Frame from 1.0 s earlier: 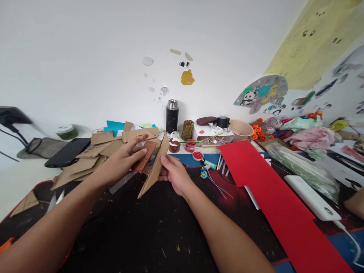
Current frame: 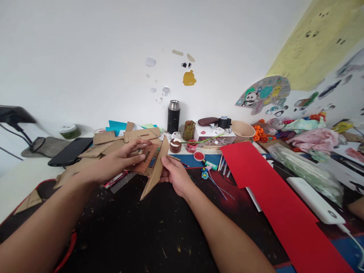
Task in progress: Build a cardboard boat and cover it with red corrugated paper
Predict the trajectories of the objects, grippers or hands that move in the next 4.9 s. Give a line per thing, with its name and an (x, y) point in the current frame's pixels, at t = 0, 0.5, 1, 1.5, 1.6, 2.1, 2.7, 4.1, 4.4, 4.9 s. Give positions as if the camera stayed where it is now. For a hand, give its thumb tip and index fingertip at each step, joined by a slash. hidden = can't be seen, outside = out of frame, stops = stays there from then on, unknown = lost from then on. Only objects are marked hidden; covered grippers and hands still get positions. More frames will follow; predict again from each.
brown cardboard boat: (154, 165) (152, 167) (152, 170) (151, 170) (151, 170) (151, 171) (150, 172) (151, 168) (158, 161) (160, 153)
left hand: (149, 156)/(154, 144) (149, 154)/(151, 146) (149, 151)/(146, 154) (147, 149)/(142, 154) (148, 148)/(142, 153) (151, 147)/(145, 153) (151, 149)/(146, 150) (149, 148)/(147, 146) (144, 139)/(145, 138) (156, 168)/(154, 141)
right hand: (160, 155)/(155, 160) (157, 157)/(154, 162) (156, 159)/(152, 164) (155, 160)/(151, 164) (154, 160)/(151, 164) (153, 161)/(149, 162) (152, 161)/(148, 163) (155, 159)/(150, 161) (164, 153)/(159, 154) (167, 152)/(163, 150)

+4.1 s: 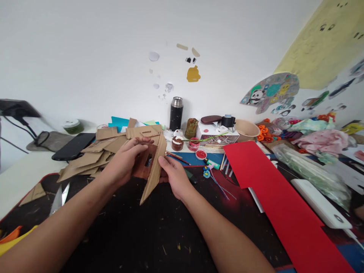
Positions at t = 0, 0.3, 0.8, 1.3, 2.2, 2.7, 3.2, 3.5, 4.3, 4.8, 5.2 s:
brown cardboard boat: (152, 165) (159, 158) (162, 150) (153, 145) (156, 143) (154, 144) (154, 144) (153, 144) (160, 148) stops
left hand: (151, 145)/(149, 143) (146, 136)/(147, 135) (158, 165)/(156, 138) (140, 154)/(140, 128) (142, 141)/(142, 136) (140, 139)/(139, 136) (140, 140)/(140, 138) (140, 138)/(139, 134) (148, 147)/(144, 149) (153, 149)/(149, 154) (153, 149)/(149, 154)
right hand: (157, 156)/(152, 158) (166, 150)/(161, 151) (169, 150)/(165, 147) (179, 144)/(171, 148) (182, 143)/(174, 147) (181, 144)/(173, 148) (179, 144)/(173, 149) (178, 144)/(172, 148) (174, 147)/(172, 147) stops

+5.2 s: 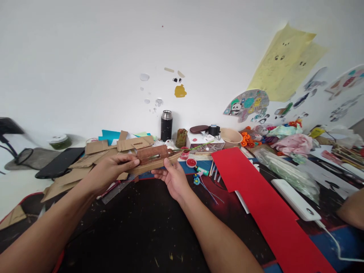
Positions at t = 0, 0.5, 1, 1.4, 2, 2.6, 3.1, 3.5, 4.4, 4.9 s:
brown cardboard boat: (152, 159) (153, 160) (153, 160) (151, 160) (152, 162) (148, 160) (150, 160) (152, 159) (144, 165) (145, 178)
left hand: (144, 160)/(141, 166) (144, 162)/(141, 168) (144, 162)/(141, 167) (144, 158)/(140, 165) (147, 163)/(145, 168) (140, 159)/(131, 162) (136, 154)/(136, 154) (135, 152)/(138, 154) unknown
right hand: (165, 158)/(164, 159) (165, 158)/(165, 159) (164, 158)/(165, 159) (162, 160)/(162, 159) (162, 159)/(164, 159) (157, 163)/(161, 159) (162, 159)/(163, 160) (166, 158)/(165, 164) (159, 165)/(159, 164) (157, 166)/(155, 166)

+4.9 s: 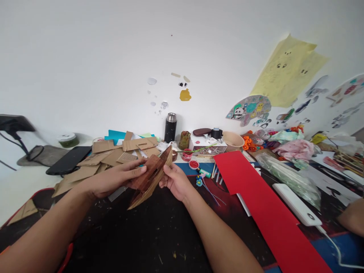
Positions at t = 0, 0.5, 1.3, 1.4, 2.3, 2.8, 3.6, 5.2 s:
brown cardboard boat: (151, 177) (153, 169) (144, 158) (144, 157) (156, 166) (153, 167) (155, 169) (144, 187)
left hand: (148, 165)/(150, 162) (154, 160)/(156, 155) (151, 155)/(149, 151) (150, 154)/(148, 150) (145, 146)/(153, 152) (146, 149)/(147, 152) (148, 150)/(150, 153) unknown
right hand: (163, 166)/(160, 166) (163, 163)/(159, 161) (158, 165)/(159, 160) (155, 168)/(157, 160) (157, 172)/(155, 166) (158, 172)/(152, 167) (157, 171)/(153, 168) (151, 188)/(144, 182)

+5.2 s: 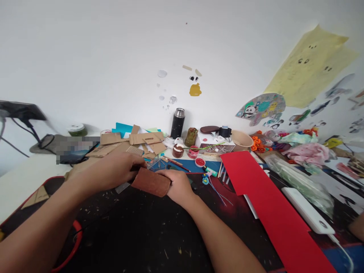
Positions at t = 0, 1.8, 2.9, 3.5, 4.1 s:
brown cardboard boat: (151, 182) (154, 175) (165, 156) (150, 153) (156, 160)
right hand: (157, 183)/(150, 176) (165, 176)/(154, 170) (171, 164)/(166, 160) (156, 173)/(155, 160) (160, 167)/(157, 158)

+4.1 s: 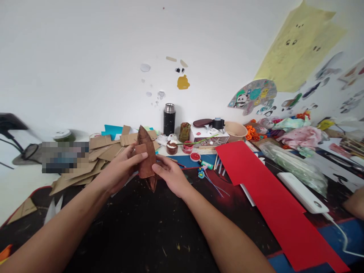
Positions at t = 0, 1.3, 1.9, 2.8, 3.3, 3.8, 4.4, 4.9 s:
brown cardboard boat: (147, 159) (137, 160) (146, 175) (151, 161) (151, 161) (150, 163) (152, 149) (152, 145)
left hand: (152, 152)/(149, 145) (137, 139)/(144, 147) (150, 153)/(159, 164) (147, 151)/(154, 153) (143, 153)/(151, 151) (149, 164)/(154, 154) (129, 147)/(135, 140) (135, 143)/(136, 143)
right hand: (150, 165)/(149, 157) (158, 157)/(152, 155) (171, 148)/(160, 161) (174, 146)/(169, 154) (174, 148)/(170, 155) (172, 148)/(169, 157) (172, 147)/(169, 151) (175, 145)/(171, 150)

